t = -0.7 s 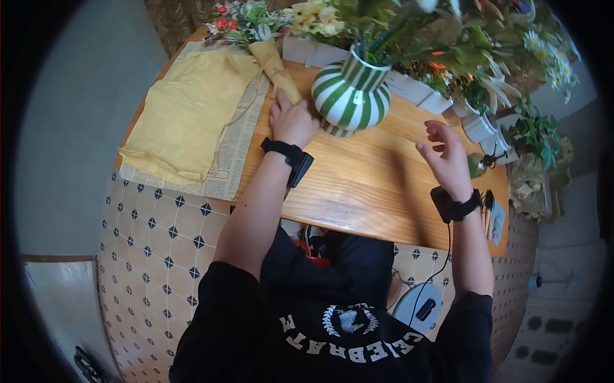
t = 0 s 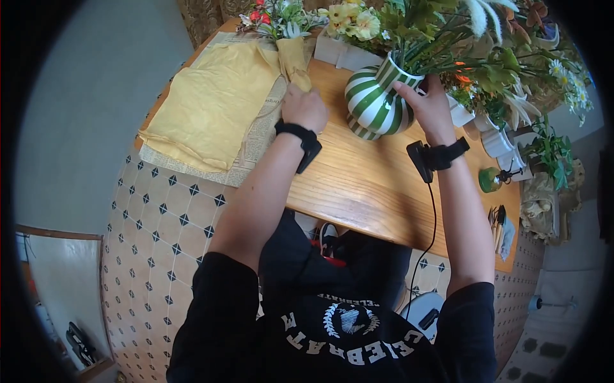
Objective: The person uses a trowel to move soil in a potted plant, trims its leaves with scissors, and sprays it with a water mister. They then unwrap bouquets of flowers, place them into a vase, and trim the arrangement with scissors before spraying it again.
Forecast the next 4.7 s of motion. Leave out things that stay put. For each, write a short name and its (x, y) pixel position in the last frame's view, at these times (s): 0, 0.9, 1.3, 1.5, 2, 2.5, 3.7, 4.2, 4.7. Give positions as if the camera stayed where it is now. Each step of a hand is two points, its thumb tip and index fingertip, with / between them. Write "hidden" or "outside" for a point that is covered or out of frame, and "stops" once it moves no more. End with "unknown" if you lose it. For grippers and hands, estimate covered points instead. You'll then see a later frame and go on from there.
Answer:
green and white striped vase with flowers: (381, 98) (352, 95) (345, 96) (343, 100) (343, 102) (357, 99) stops
teal-handled scissors: (496, 235) (496, 235) (496, 235) (496, 235) (496, 235) (496, 235) (493, 243) (512, 214) (500, 156)
bouquet wrapped in yellow paper: (292, 53) (307, 55) (307, 55) (307, 55) (307, 55) hidden hidden hidden hidden
left hand: (323, 110)/(311, 95) (329, 167)/(318, 126) (329, 170)/(321, 129) (329, 170)/(322, 130) (330, 171)/(325, 131) (324, 167)/(324, 135) (323, 163)/(322, 151) (320, 176)/(321, 168) (448, 158)/(453, 141)
right hand: (397, 83)/(410, 70) (367, 72)/(390, 56) (359, 75)/(387, 59) (358, 79)/(386, 60) (355, 83)/(385, 69) (479, 197)/(479, 194) (488, 253)/(496, 246) (502, 215)/(504, 203) (489, 151)/(497, 143)

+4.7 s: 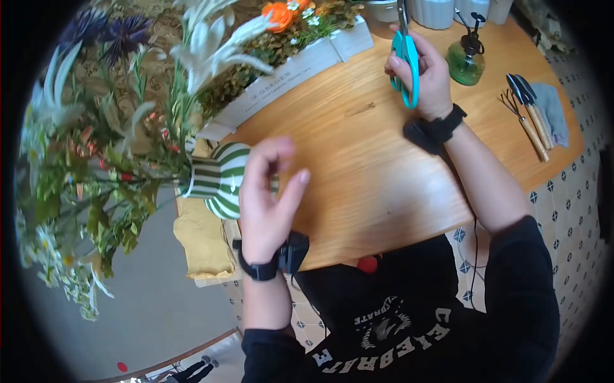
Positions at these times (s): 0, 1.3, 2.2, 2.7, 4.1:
teal-handled scissors: (405, 48) (435, 40) (434, 36) (434, 37) (440, 33)
left hand: (301, 174)/(288, 150) (297, 46)/(274, 40) (311, 60)/(290, 52) (307, 57)/(292, 53) (354, 21)/(353, 23)
right hand: (387, 59)/(393, 29) (424, 40)/(417, 26) (424, 35)/(418, 21) (423, 37)/(418, 21) (423, 40)/(436, 18)

